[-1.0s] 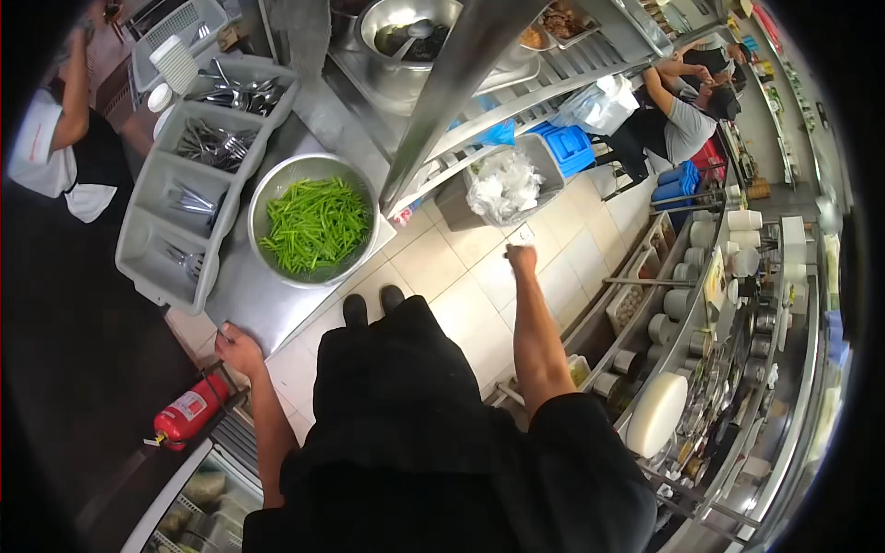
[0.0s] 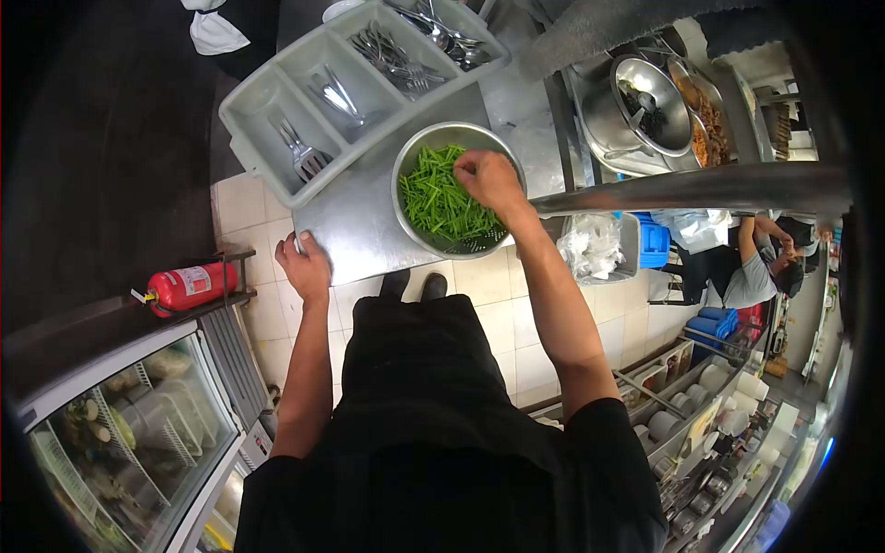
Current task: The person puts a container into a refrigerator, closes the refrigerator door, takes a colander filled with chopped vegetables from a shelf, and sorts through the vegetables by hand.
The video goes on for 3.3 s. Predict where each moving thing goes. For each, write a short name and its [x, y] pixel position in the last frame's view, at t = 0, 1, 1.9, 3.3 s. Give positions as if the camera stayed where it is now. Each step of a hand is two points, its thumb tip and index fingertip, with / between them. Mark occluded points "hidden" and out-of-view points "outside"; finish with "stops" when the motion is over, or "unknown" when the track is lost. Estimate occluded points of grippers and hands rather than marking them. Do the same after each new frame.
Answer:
right hand: [459, 169]/[459, 162] [482, 176]/[481, 169] [485, 175]/[477, 169] [496, 174]/[472, 141]

